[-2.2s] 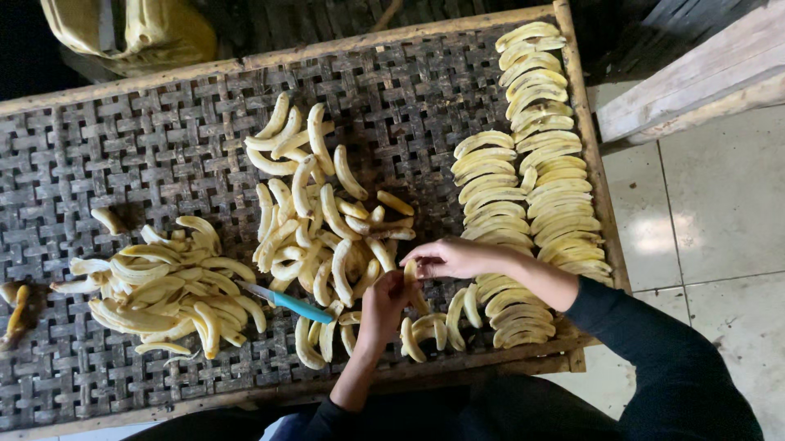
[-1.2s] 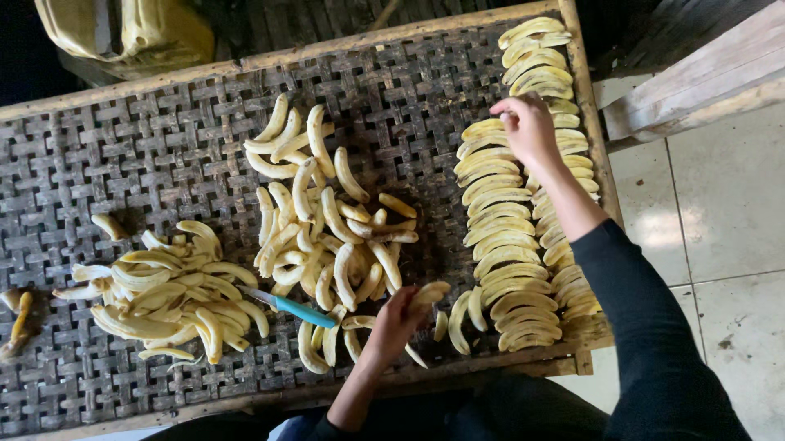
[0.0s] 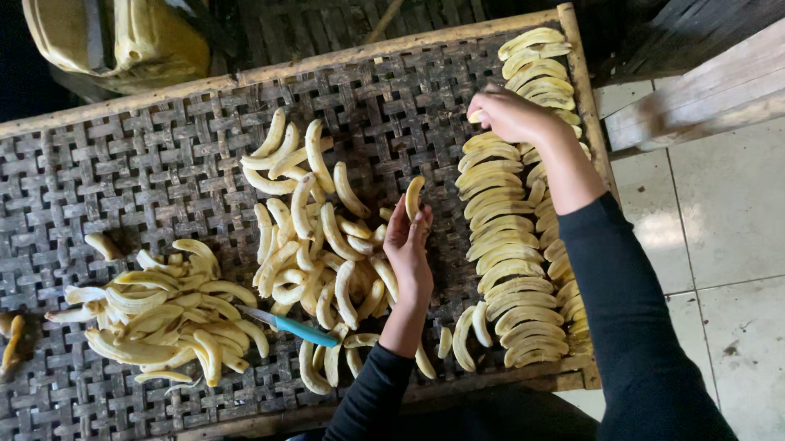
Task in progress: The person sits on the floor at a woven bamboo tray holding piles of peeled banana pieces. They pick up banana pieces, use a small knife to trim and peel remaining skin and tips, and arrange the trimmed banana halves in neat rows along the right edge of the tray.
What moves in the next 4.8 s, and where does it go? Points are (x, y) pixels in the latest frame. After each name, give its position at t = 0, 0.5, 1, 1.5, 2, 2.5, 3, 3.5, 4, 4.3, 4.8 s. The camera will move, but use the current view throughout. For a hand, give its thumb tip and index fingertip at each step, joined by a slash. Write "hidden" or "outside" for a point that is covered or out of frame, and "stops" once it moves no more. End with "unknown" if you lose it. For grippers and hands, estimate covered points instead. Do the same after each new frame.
pale yellow banana slice: (477, 116) (474, 134) (479, 130) (485, 125) stops
pale yellow banana slice: (413, 196) (421, 194) (449, 151) (481, 105) (484, 111) stops
long curved banana slice: (461, 338) (461, 338) (461, 338) (461, 338) (453, 303) (429, 208) (468, 100) (475, 99) stops
deep yellow banana slice: (424, 360) (424, 360) (424, 360) (424, 360) (424, 360) (424, 360) (407, 315) (393, 276) (380, 243) (429, 154) (472, 89)
pale yellow banana slice: (362, 339) (362, 339) (362, 339) (362, 339) (362, 339) (362, 339) (362, 339) (362, 339) (362, 339) (362, 339) (385, 346)
left hand: (419, 215)/(408, 196) (422, 213)/(417, 198) (460, 264)/(427, 249) (474, 348)/(448, 313) (447, 316)/(441, 300) (432, 323)/(404, 298) (431, 358)/(409, 326) (431, 345)/(424, 330) (388, 253)/(370, 235) (399, 344)/(390, 318) (382, 361)/(389, 350)
right hand: (480, 122)/(472, 119) (460, 131)/(458, 127) (461, 137)/(453, 136) (497, 91)/(495, 88) (456, 173)/(450, 170) (437, 197)/(431, 197) (483, 86)/(479, 83) (496, 82)/(491, 73) (421, 265)/(408, 252) (439, 149)/(437, 150) (486, 72)/(479, 68)

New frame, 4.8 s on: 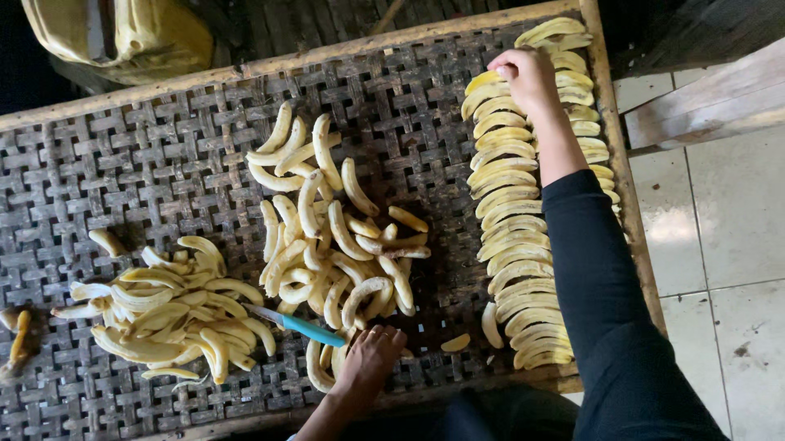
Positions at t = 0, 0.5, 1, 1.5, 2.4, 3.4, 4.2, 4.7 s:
pale yellow banana slice: (392, 347) (398, 236) (477, 64) (486, 67) stops
pale yellow banana slice: hidden hidden hidden (344, 354) (352, 276) (480, 55) (479, 49) (479, 49)
short banana piece: (455, 343) (455, 343) (455, 343) (455, 343) (455, 343) (455, 343) (494, 154) (518, 35)
left hand: (388, 357)/(395, 346) (394, 254)/(391, 243) (366, 369)/(337, 360) (351, 361)/(304, 348) (362, 286)/(333, 278) (363, 355)/(341, 353) (416, 345)/(409, 334) (432, 346)/(424, 325)
right hand: (498, 63)/(490, 59) (402, 241)/(387, 233) (504, 43)/(496, 40) (520, 58)/(511, 38) (374, 292)/(355, 269) (512, 34)/(501, 28) (444, 336)/(454, 336) (525, 14)/(524, 8)

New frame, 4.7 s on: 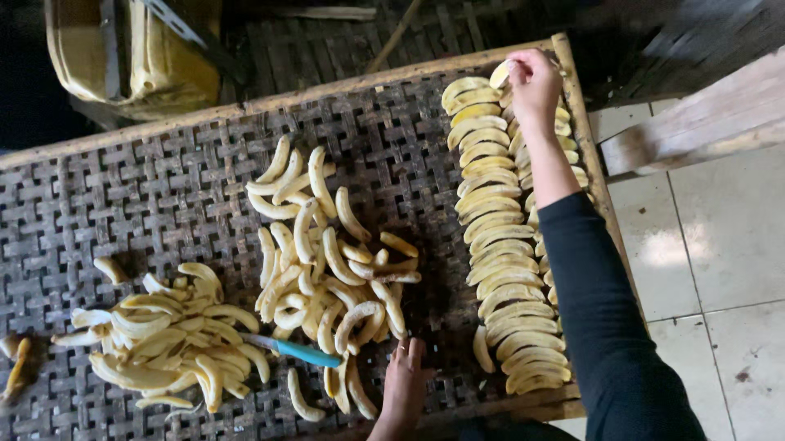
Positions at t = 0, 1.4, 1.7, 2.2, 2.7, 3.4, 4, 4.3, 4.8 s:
whitish banana slice: (482, 349) hidden hidden hidden (460, 132) (460, 78) (466, 73) stops
left hand: (431, 374)/(422, 352) (430, 371)/(422, 350) (430, 372)/(422, 351) (430, 373)/(421, 350) (432, 377)/(424, 355) (442, 389)/(431, 364) (439, 389)/(428, 365) (437, 377)/(428, 353) (430, 337)/(425, 319)
right hand: (508, 55)/(507, 49) (477, 367)/(474, 360) (481, 344)/(463, 331) (469, 373)/(457, 365) (462, 129)/(456, 123) (490, 55)/(482, 51) (417, 103)/(439, 80) (392, 196)/(383, 176) (518, 259)/(512, 246)

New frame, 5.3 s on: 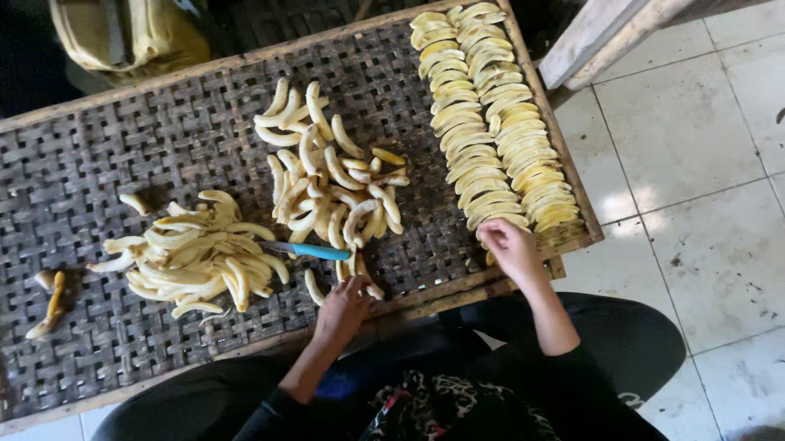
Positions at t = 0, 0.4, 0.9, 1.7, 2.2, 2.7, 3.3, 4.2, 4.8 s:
yellow banana slice: (342, 269) (342, 269) (342, 269) (351, 279) (450, 261) (466, 272) stops
slender banana slice: (351, 266) (351, 266) (346, 275) (338, 288) (352, 266) (358, 262) (362, 259) (457, 259) (462, 260)
left hand: (369, 301)/(366, 284) (343, 289)/(331, 278) (370, 292)/(352, 275) (364, 284)/(353, 279) (415, 292)/(399, 271) (401, 288)/(389, 273) (387, 289)/(369, 266) (456, 270)/(445, 252) (368, 271)/(352, 267)
right hand: (480, 232)/(479, 226) (381, 272)/(382, 265) (361, 263)/(371, 254) (373, 270)/(365, 253) (463, 257)/(455, 253) (470, 263)/(467, 257) (374, 247)/(384, 238) (477, 250)/(467, 243) (409, 268)/(408, 261)

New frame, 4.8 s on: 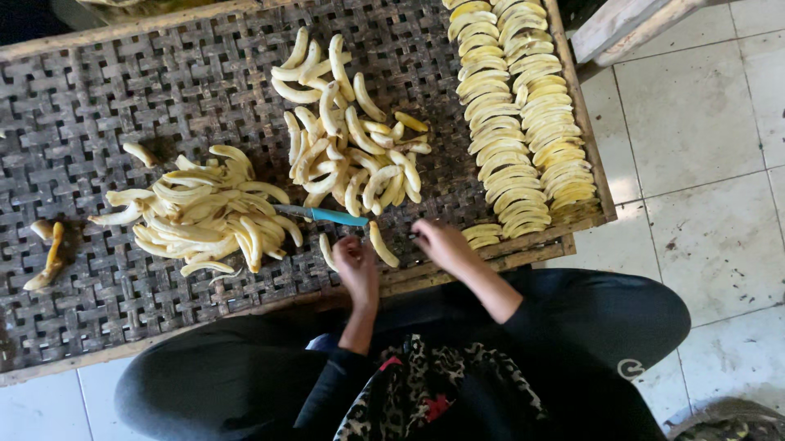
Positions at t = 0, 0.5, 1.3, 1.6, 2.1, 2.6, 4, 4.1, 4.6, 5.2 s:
small knife with turquoise handle: (325, 214) (325, 214) (325, 214) (325, 214) (325, 214) (325, 215) (445, 191) (447, 218) (401, 275) (400, 278)
curved banana slice: (381, 245) (381, 226) (465, 224) (467, 224) stops
curved cream banana slice: (328, 252) (341, 248) (354, 247) (436, 227) (462, 213) (471, 213) stops
whole peeled banana: (408, 170) (408, 170) (408, 170) (408, 170) (408, 170) (408, 170) (415, 171) (412, 195) (366, 237) (361, 252)
left hand: (374, 240)/(357, 234) (352, 251)/(332, 243) (361, 240)/(350, 235) (435, 238)/(430, 222) (340, 250)/(339, 229) (318, 243)/(318, 225) (386, 181)/(385, 178) (387, 182)/(385, 173) (340, 202)/(352, 198) (343, 206)/(353, 199)
right hand: (414, 239)/(413, 232) (399, 243)/(389, 220) (466, 204)/(464, 199) (434, 218)/(419, 228) (465, 207)/(459, 203) (383, 227)/(371, 225) (425, 179)/(431, 181) (431, 201)/(433, 203) (422, 268)/(412, 239) (419, 264)/(411, 240)

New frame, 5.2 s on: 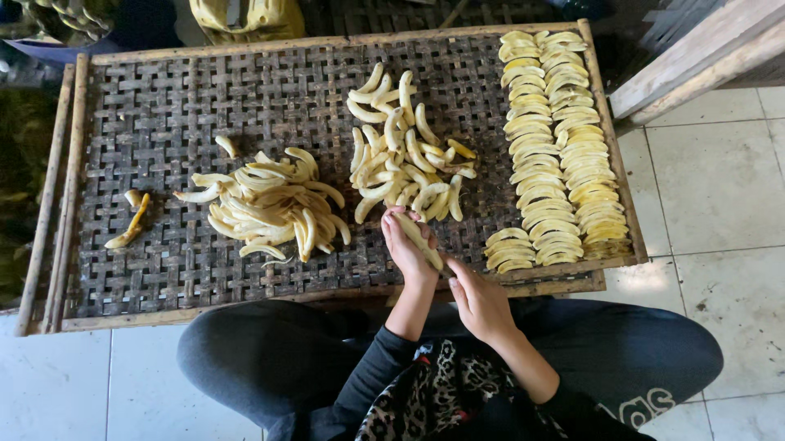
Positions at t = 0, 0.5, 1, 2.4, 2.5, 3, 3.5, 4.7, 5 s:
small knife with turquoise handle: (446, 272) hidden hidden (473, 218) (476, 250) (428, 282) (436, 281) (493, 231) (486, 215)
whole peeled banana: (418, 240) (427, 248) (437, 265) (422, 243) stops
whole peeled banana: (455, 198) (455, 198) (455, 198) (459, 203) (439, 220) (403, 245) (410, 247) (448, 241) (447, 242)
left hand: (388, 217)/(398, 212) (401, 223)/(414, 222) (426, 240)/(436, 235) (428, 226)/(429, 217) (416, 222)/(425, 211) (377, 230)/(391, 228) (389, 230)/(403, 228) (457, 242)/(457, 227) (466, 255)/(455, 229)
right hand: (453, 280)/(448, 255) (447, 268)/(440, 244) (446, 262)/(439, 242) (460, 220)/(470, 219) (457, 237)/(448, 244) (439, 292)/(432, 267) (443, 286)/(437, 261) (469, 218)/(473, 200) (434, 201)/(429, 181)

